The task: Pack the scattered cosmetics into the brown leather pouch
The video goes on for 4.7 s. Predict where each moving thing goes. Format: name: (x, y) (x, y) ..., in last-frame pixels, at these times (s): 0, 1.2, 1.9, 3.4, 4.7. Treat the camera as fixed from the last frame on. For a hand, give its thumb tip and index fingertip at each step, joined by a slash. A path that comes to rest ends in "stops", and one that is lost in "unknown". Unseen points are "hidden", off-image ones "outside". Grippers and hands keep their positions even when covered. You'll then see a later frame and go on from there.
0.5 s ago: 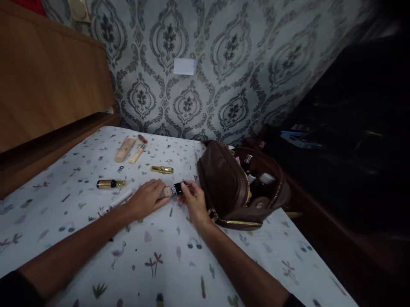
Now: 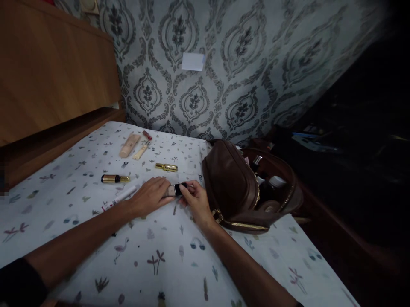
glass foundation bottle with black cap: (176, 189) (173, 189) (176, 189) (171, 188) (334, 195)
left hand: (174, 196)/(168, 192) (134, 201)/(138, 175) (168, 197)/(170, 180) (170, 197)/(165, 187) (260, 191)/(271, 178)
right hand: (178, 184)/(183, 186) (175, 185)/(179, 187) (176, 186)/(181, 187) (173, 190)/(175, 188) (357, 194)/(367, 183)

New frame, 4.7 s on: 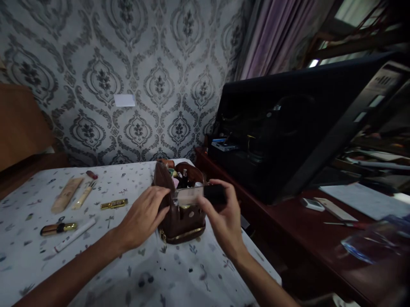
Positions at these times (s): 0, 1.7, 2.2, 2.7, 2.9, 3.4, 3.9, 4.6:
glass foundation bottle with black cap: (199, 195) hidden (176, 201) (176, 202) (177, 202) hidden hidden hidden
left hand: (167, 207)/(173, 193) (156, 209)/(173, 201) (157, 211)/(173, 199) (154, 212)/(171, 200) (152, 212)/(170, 201) (159, 211)/(173, 199) (154, 215)/(168, 200) (141, 207)/(148, 191)
right hand: (199, 194)/(209, 183) (186, 205)/(181, 201) (182, 211)/(172, 203) (182, 211)/(174, 204) (182, 211)/(177, 205) (179, 209)/(168, 201) (176, 207)/(166, 200) (181, 206)/(176, 202)

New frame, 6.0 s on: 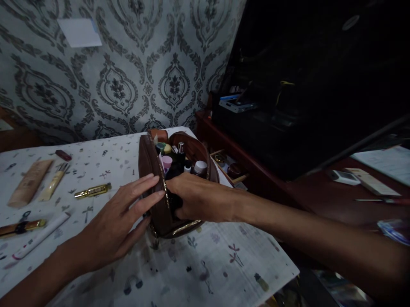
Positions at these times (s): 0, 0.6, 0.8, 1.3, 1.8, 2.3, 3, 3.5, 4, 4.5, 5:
shiny gold mascara tube: (93, 190) (93, 190) (93, 190) (93, 190) (95, 191) (96, 215) (89, 249) (94, 245) (96, 246) (92, 247) (104, 238)
left hand: (144, 212)/(165, 193) (142, 213)/(164, 194) (139, 214)/(163, 194) (134, 220)/(143, 189) (103, 200)/(94, 182) (97, 213)/(100, 203) (77, 264)/(86, 232) (82, 245)/(91, 241) (89, 235)/(81, 248) (87, 244)/(93, 241) (90, 263)/(106, 241)
right hand: (178, 208)/(170, 206) (178, 215)/(174, 202) (180, 208)/(171, 196) (192, 207)/(174, 202) (118, 280)/(116, 292) (109, 234)/(102, 233) (100, 255)/(97, 243) (98, 254)/(103, 244) (100, 256)/(110, 251) (95, 263)/(101, 259) (86, 262)/(89, 256)

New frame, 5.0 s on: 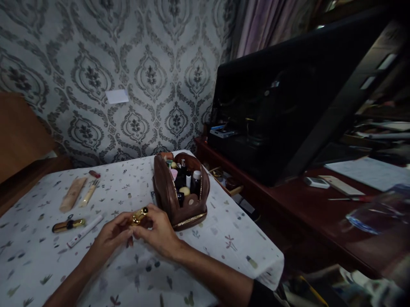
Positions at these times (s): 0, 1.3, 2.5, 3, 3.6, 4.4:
shiny gold mascara tube: (139, 216) (178, 176) (178, 170) (174, 172) (175, 174) (176, 179)
left hand: (134, 227)/(139, 221) (164, 207)/(180, 198) (162, 206)/(179, 199) (162, 206)/(180, 197) (161, 206)/(179, 198) (167, 200)/(176, 184)
right hand: (130, 229)/(131, 225) (177, 182)/(181, 183) (179, 175)/(177, 172) (175, 178)/(175, 176) (181, 176)/(176, 171) (182, 176)/(174, 180)

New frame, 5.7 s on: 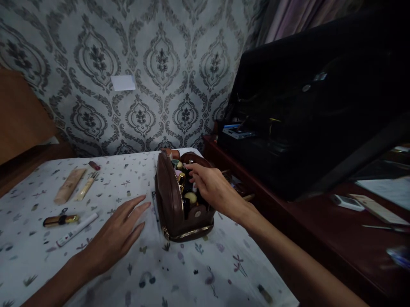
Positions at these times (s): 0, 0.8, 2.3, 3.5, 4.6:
slim white cosmetic tube: (77, 229) (77, 229) (77, 229) (94, 250) (109, 254)
bronze, black and gold makeup bottle: (61, 220) (61, 220) (50, 243) (42, 258) (42, 258)
left hand: (141, 222)/(153, 202) (124, 231)/(132, 216) (45, 230)/(51, 227) (96, 256)/(103, 237) (102, 244)/(110, 239)
right hand: (194, 177)/(181, 167) (204, 218)/(199, 224) unknown

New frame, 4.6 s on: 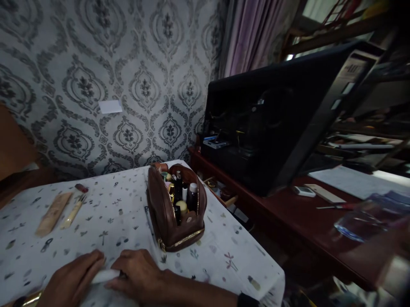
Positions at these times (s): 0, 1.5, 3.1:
slim white cosmetic tube: (104, 276) (102, 243) (110, 234)
left hand: (98, 266)/(105, 260) (105, 207)/(111, 217) (116, 201)/(114, 206)
right hand: (102, 291)/(110, 274) (104, 248)/(106, 255) (108, 248)/(118, 237)

